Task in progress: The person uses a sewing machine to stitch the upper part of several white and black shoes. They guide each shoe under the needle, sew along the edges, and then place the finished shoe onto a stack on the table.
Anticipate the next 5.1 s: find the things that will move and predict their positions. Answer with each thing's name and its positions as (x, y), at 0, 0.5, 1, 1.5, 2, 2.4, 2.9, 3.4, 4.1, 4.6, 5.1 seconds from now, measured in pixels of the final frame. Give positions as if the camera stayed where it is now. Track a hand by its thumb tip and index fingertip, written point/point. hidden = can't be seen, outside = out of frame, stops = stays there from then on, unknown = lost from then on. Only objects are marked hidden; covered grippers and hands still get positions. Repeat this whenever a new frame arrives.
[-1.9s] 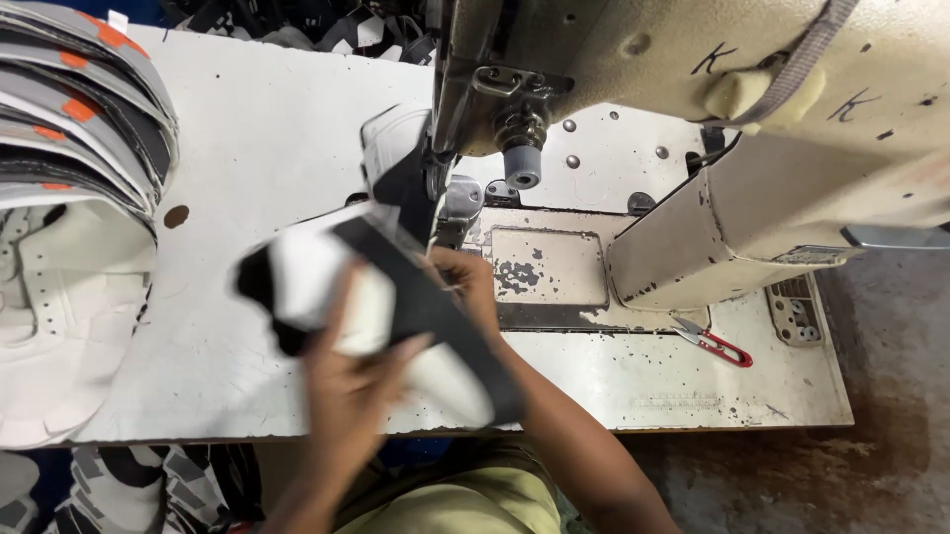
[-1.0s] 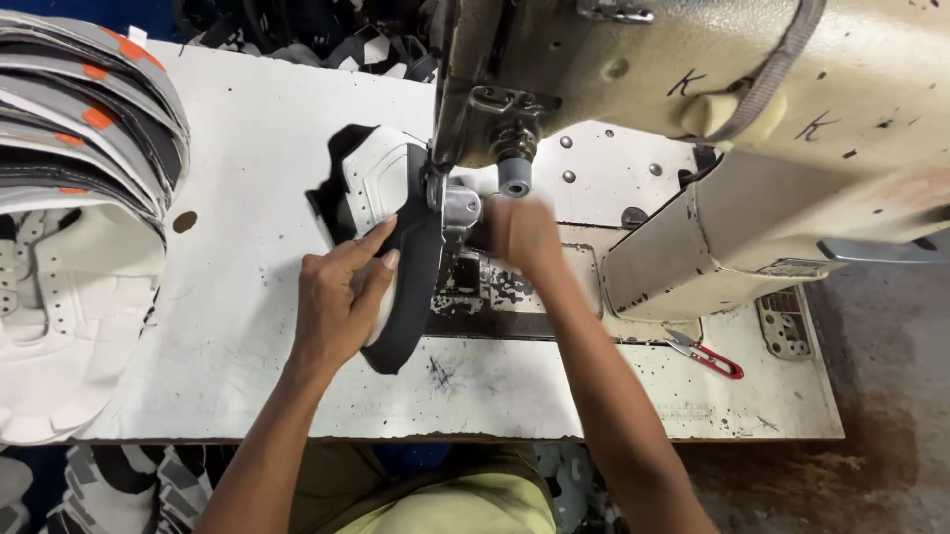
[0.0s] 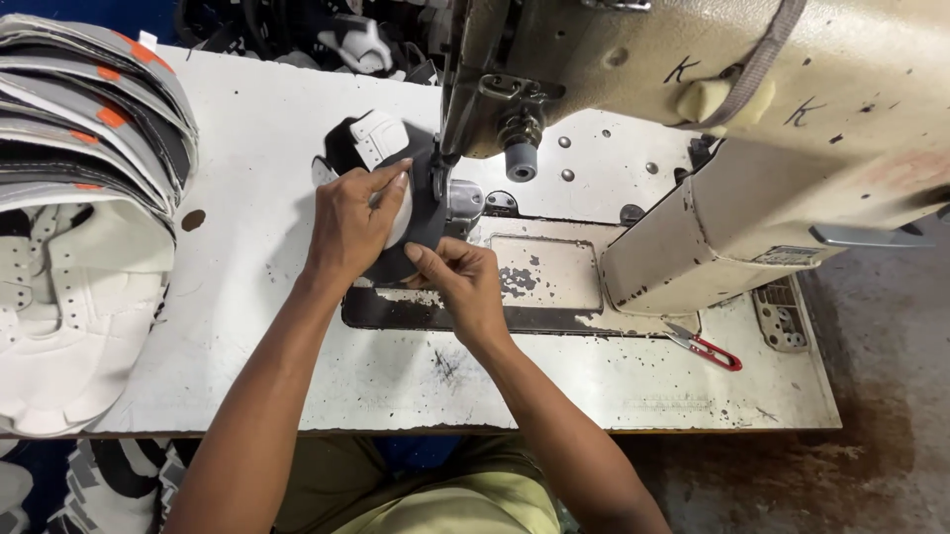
black and white shoe upper: (383, 196) (360, 216) (388, 264) (394, 241) (393, 261) (399, 234) (392, 211) (392, 247) (395, 232) (400, 154) (472, 164)
white shoe upper with blue stripe: (82, 311) (82, 311) (82, 311) (82, 311) (82, 311) (82, 311) (82, 311) (82, 311) (93, 309) (423, 292) (393, 241)
left hand: (403, 178)/(406, 160) (385, 191)/(377, 184) (410, 259)/(392, 209) (397, 277)/(335, 191) (386, 262)/(366, 205) (378, 271)/(336, 199) (397, 232)/(331, 175) (365, 205)/(332, 170) (88, 379)/(60, 351) (458, 320)/(398, 247) (423, 251)/(408, 208)
right hand: (410, 252)/(406, 266) (420, 225)/(413, 235) (437, 237)/(426, 242) (415, 290)/(416, 263) (410, 316)/(415, 324) (411, 269)/(400, 281) (421, 266)/(419, 275) (417, 280)/(419, 293) (425, 268)/(435, 292) (443, 255)/(445, 271) (453, 246)/(455, 264)

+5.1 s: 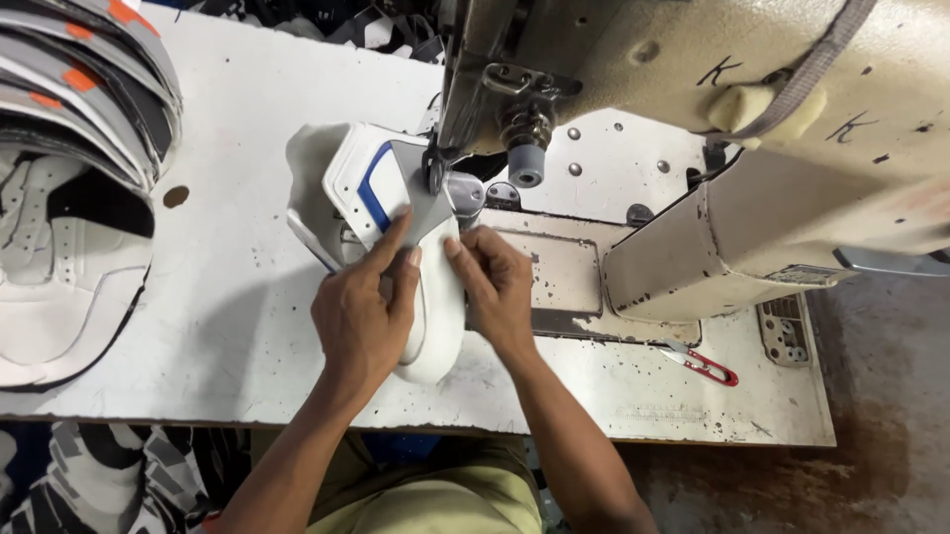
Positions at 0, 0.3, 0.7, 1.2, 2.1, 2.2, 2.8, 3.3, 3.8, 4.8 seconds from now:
black and white shoe upper: (475, 168) (498, 187) (550, 258) hidden hidden hidden hidden hidden hidden hidden
white shoe upper with blue stripe: (386, 249) (396, 234) (397, 233) (394, 210) (375, 277) (381, 275) (394, 252) (397, 257) (394, 237) (381, 265)
black and white shoe upper: (67, 270) (67, 270) (67, 270) (67, 270) (67, 270) (67, 270) (67, 270) (67, 270) (67, 270) (66, 289)
left hand: (419, 259)/(404, 212) (418, 248)/(405, 213) (410, 225)/(402, 192) (415, 184)/(406, 160) (389, 259)/(367, 208) (394, 266)/(372, 211) (398, 247)/(348, 185) (386, 250)/(367, 190) (373, 293)/(320, 212) (42, 408)/(4, 401)
right hand: (451, 253)/(452, 271) (503, 165)/(516, 174) (576, 238)/(583, 235) (407, 282)/(400, 278) (429, 241)/(423, 239) (428, 243)/(423, 240) (422, 284)/(416, 260) (405, 315)/(390, 312) (419, 244)/(402, 259) (411, 262)/(396, 264)

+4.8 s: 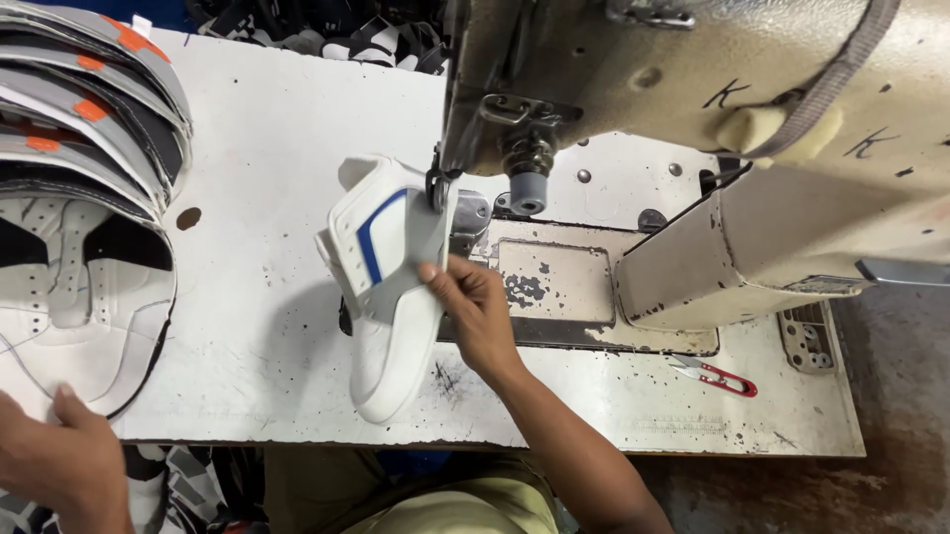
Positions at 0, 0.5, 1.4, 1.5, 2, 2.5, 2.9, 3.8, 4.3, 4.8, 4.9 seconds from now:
white shoe upper with blue stripe: (393, 282) (397, 242) (437, 124) (437, 124) (488, 249) hidden hidden hidden hidden hidden hidden
black and white shoe upper: (83, 304) (78, 296) (386, 260) (385, 256) (385, 249) (407, 252) (403, 225) (387, 289) (398, 265) (403, 274) (400, 277)
left hand: (64, 422)/(27, 416) (15, 366)/(35, 321) (428, 262)/(407, 205) (427, 268)/(407, 216) (414, 237)/(405, 202) (423, 242)/(411, 196) (418, 198)/(412, 163) (404, 278)/(376, 220) (425, 237)/(389, 194) (395, 326)/(364, 238) (397, 305)/(375, 231)
right hand: (423, 276)/(408, 277) (422, 277)/(409, 281) (452, 254)/(456, 278) (455, 243)/(462, 270) (503, 257)/(517, 265) (438, 318)/(431, 311) (410, 294)/(412, 301) (447, 248)/(442, 254) (432, 346)/(417, 325) (439, 258)/(435, 258) (445, 268)/(440, 279)

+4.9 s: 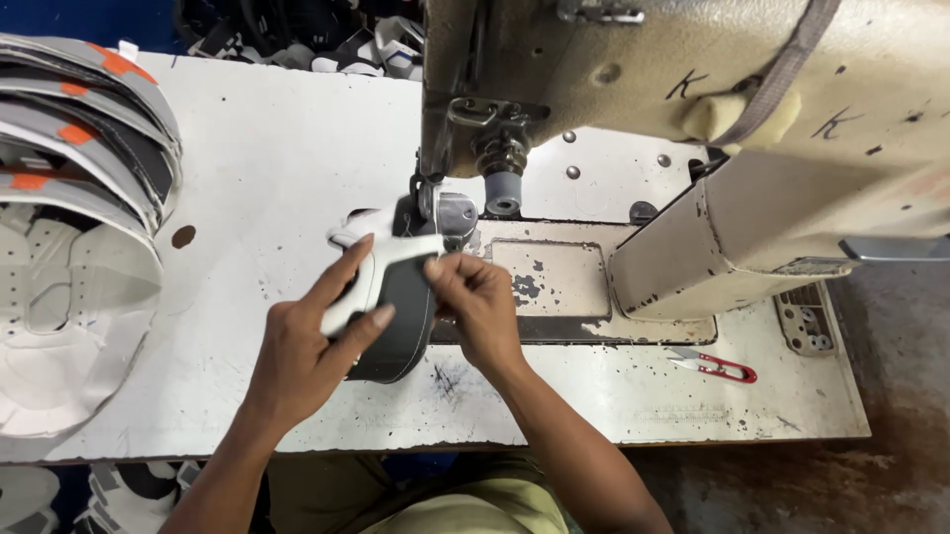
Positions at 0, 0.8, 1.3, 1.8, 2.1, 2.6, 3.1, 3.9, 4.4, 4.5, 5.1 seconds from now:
black and white shoe upper: (386, 285) (400, 246) (391, 198) (383, 252) (387, 283) (391, 253) (389, 161) (482, 191) (596, 208) hidden hidden
white shoe upper with blue stripe: (71, 314) (71, 314) (71, 314) (71, 314) (85, 312) (96, 302) (412, 323) (386, 251) (389, 255) (393, 251) (382, 216)
left hand: (387, 312)/(364, 241) (387, 296)/(326, 219) (404, 228)/(328, 159) (357, 213)/(293, 138) (38, 339)/(30, 358) (61, 361)/(56, 329) (446, 349)/(388, 272) (409, 274)/(394, 230) (402, 267)/(400, 228) (402, 266)/(400, 226) (402, 194)/(400, 169)
right hand: (435, 274)/(431, 286) (433, 254)/(418, 269) (430, 271)/(433, 267) (390, 319)/(397, 323) (410, 297)/(403, 308) (424, 287)/(441, 313) (452, 261)/(445, 280) (490, 182)/(503, 180) (601, 264)/(611, 249) (571, 258)/(579, 239) (408, 265)/(403, 269)

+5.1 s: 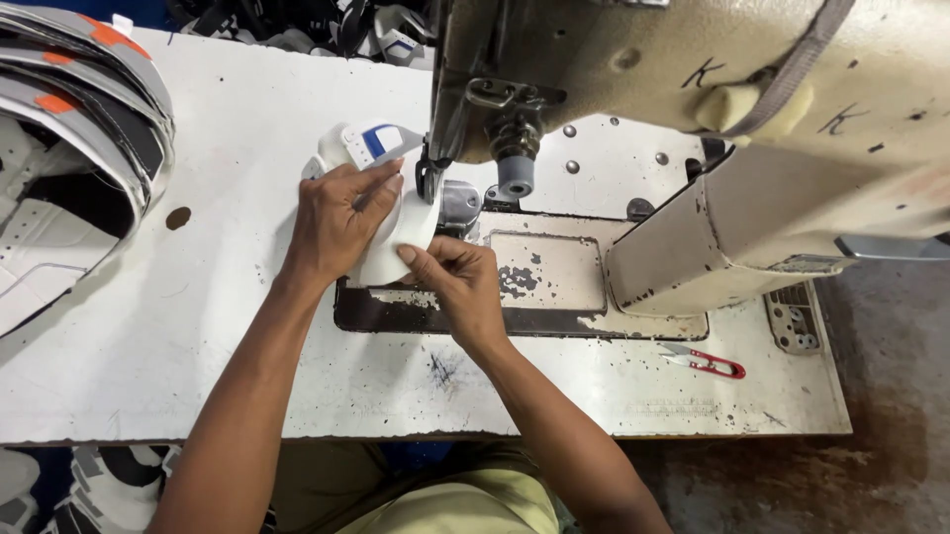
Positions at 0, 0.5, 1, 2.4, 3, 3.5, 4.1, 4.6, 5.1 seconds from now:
white shoe upper with blue stripe: (380, 205) (347, 214) (373, 265) (390, 230) (385, 211) (379, 264) (397, 235) (412, 127) (501, 199)
black and white shoe upper: (53, 223) (53, 223) (53, 223) (53, 223) (53, 223) (53, 223) (88, 254) (416, 275) (378, 253)
left hand: (398, 185)/(396, 161) (374, 229)/(359, 193) (400, 270)/(379, 211) (366, 265)/(320, 188) (415, 224)/(336, 144) unknown
right hand: (405, 254)/(399, 260) (416, 243)/(407, 247) (427, 261)/(419, 263) (407, 270)/(392, 269) (376, 305)/(374, 294) (386, 284)/(376, 285) (422, 282)/(406, 285) (448, 250)/(433, 262) (478, 245)/(469, 248)

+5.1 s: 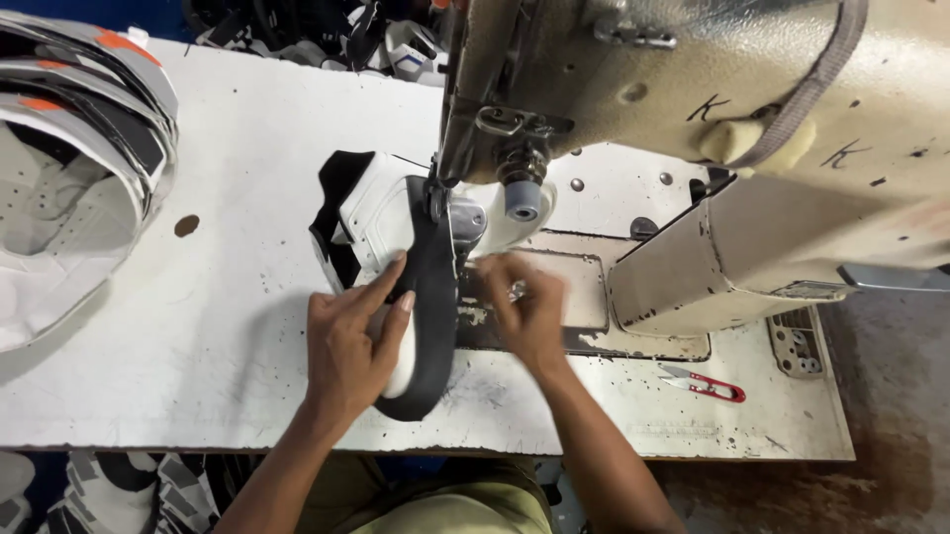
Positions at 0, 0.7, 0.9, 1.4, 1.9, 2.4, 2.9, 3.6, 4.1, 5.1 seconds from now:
black and white shoe upper: (389, 274) (390, 252) (393, 243) (383, 212) (366, 256) (394, 248) (390, 277) (391, 252) (378, 231) (357, 288)
left hand: (409, 305)/(402, 259) (403, 246)/(404, 219) (404, 224)/(407, 193) (402, 174)/(400, 171) (383, 247)/(371, 216) (411, 241)/(380, 197) (371, 316)/(344, 242) (364, 276)/(311, 198) (379, 267)/(313, 198) outside
right hand: (487, 265)/(478, 268) (469, 302)/(462, 284) (404, 308)/(397, 314) (424, 255)/(420, 246) (437, 248)/(427, 254) (415, 355)/(405, 332) (430, 259)/(425, 254) (401, 297)/(387, 310) (412, 299)/(429, 318) (406, 283)/(393, 301)

